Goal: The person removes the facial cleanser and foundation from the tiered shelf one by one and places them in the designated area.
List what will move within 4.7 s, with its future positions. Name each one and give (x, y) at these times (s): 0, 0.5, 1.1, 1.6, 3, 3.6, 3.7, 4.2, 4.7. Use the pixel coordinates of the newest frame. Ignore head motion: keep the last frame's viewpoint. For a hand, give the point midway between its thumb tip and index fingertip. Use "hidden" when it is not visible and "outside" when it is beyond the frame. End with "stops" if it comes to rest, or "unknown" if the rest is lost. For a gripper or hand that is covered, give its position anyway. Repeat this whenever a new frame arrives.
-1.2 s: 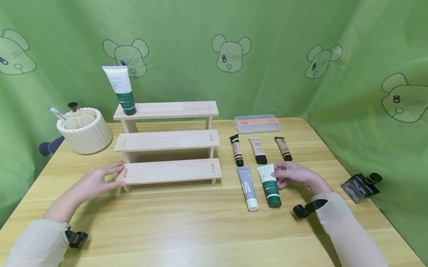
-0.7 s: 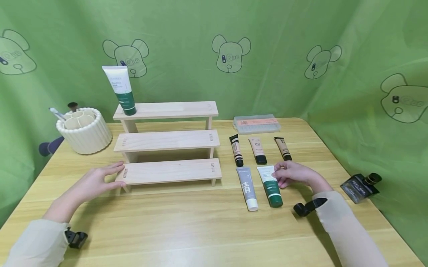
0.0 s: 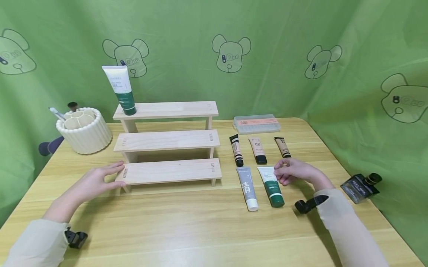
white and green facial cleanser tube: (122, 90) (122, 90) (122, 90) (122, 90) (122, 90) (128, 90) (131, 90) (155, 92) (200, 97)
right hand: (284, 170) (280, 146) (243, 117) (202, 101) (140, 94) (145, 94) (147, 94) (170, 97) (213, 103)

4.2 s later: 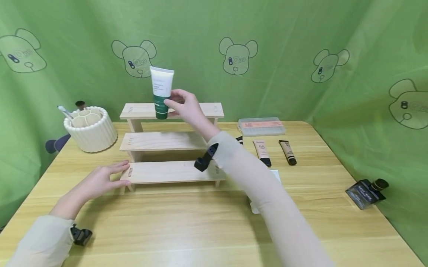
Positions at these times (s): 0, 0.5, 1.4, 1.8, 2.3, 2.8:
white and green facial cleanser tube: (162, 93) (206, 98) (270, 136) (287, 152) (298, 178) (301, 182)
right hand: (177, 98) (219, 105) (283, 138) (299, 155) (312, 178) (315, 182)

